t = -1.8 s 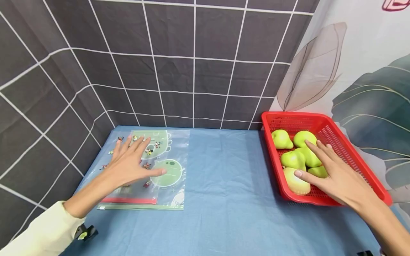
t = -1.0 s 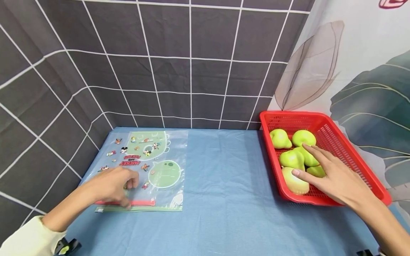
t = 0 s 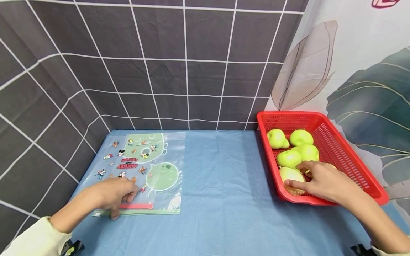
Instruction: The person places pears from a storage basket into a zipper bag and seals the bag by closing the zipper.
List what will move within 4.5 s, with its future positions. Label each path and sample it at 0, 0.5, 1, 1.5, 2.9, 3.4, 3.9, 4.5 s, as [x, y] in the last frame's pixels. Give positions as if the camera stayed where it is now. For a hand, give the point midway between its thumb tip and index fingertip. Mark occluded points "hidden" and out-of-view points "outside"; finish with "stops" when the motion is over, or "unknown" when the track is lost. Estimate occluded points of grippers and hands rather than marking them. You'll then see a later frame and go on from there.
Mickey zipper bag with red zipper: [126, 171] [124, 173] [124, 172] [124, 173] [140, 193] [162, 181] [214, 149] [206, 165]
left hand: [120, 211] [121, 211] [121, 206] [124, 202] [170, 173] [192, 155] [223, 123] [207, 126]

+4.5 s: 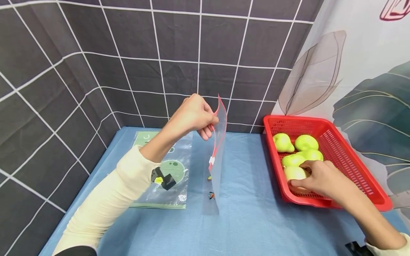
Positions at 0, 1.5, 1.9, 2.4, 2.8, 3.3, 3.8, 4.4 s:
Mickey zipper bag with red zipper: [216, 160] [230, 164] [232, 165] [248, 149] [231, 145] [237, 150] [234, 150] [233, 151]
pale yellow round pear: [295, 177] [258, 102] [257, 112] [241, 167] [219, 164] [232, 173] stops
left hand: [216, 125] [238, 125] [241, 122] [245, 108] [242, 107] [239, 111] [234, 112] [231, 111]
right hand: [300, 176] [264, 102] [262, 109] [265, 107] [279, 100] [284, 106] [287, 112] [297, 132]

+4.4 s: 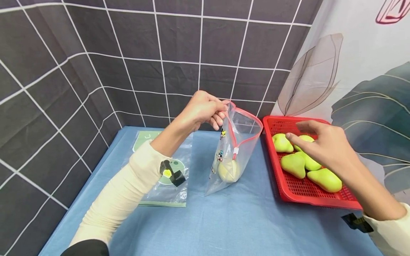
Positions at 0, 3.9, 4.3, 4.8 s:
green pear: [326, 180] [328, 138] [316, 122] [301, 108]
right hand: [296, 131] [339, 140] [326, 124] [308, 109]

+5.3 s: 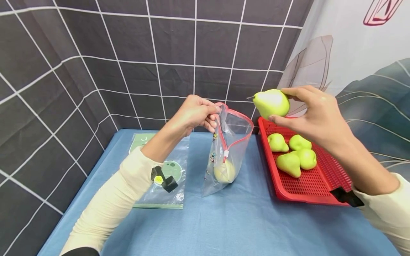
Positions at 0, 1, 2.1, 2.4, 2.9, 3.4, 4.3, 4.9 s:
green pear: [272, 104] [242, 114] [217, 167] stops
left hand: [223, 112] [222, 112] [220, 111] [221, 111] [218, 110] [221, 110] [216, 106] [219, 109]
right hand: [280, 106] [250, 115] [257, 117] [259, 118] [263, 118] [265, 118] [280, 126] [290, 138]

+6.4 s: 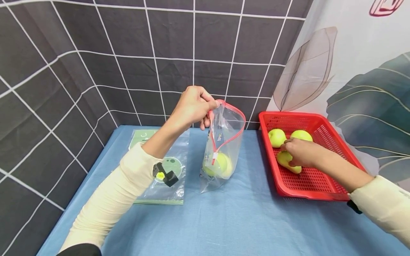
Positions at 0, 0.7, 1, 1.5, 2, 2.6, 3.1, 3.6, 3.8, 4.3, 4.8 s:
green pear: [288, 160] [288, 160] [288, 155] [286, 136] [282, 110] [274, 96] [259, 88] [239, 100] [235, 107] [221, 146] [221, 146]
right hand: [288, 162] [287, 161] [290, 156] [291, 140] [288, 115] [282, 99] [266, 92] [246, 105] [242, 110] [240, 113] [241, 135]

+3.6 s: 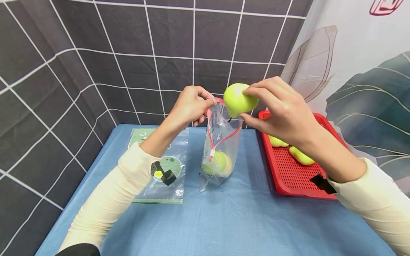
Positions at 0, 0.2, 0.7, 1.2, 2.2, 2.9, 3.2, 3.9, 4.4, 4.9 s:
Mickey zipper bag with red zipper: [220, 144] [220, 145] [219, 144] [218, 144] [219, 139] [215, 138] [215, 138] [214, 141] [214, 131] [210, 137]
green pear: [214, 163] [214, 163] [214, 163] [214, 163] hidden hidden hidden [214, 160] [191, 146] [191, 155]
green pear: [240, 100] [235, 106] [221, 145] [221, 145] [219, 142] [221, 142] [223, 142] [210, 140] [231, 151] [230, 155]
left hand: [217, 102] [217, 102] [215, 101] [214, 101] [223, 102] [219, 98] [222, 103] [197, 100] [172, 92] [164, 107]
right hand: [247, 104] [243, 109] [241, 112] [241, 134] [202, 168] [197, 161] [195, 161] [236, 140] [271, 115] [264, 116]

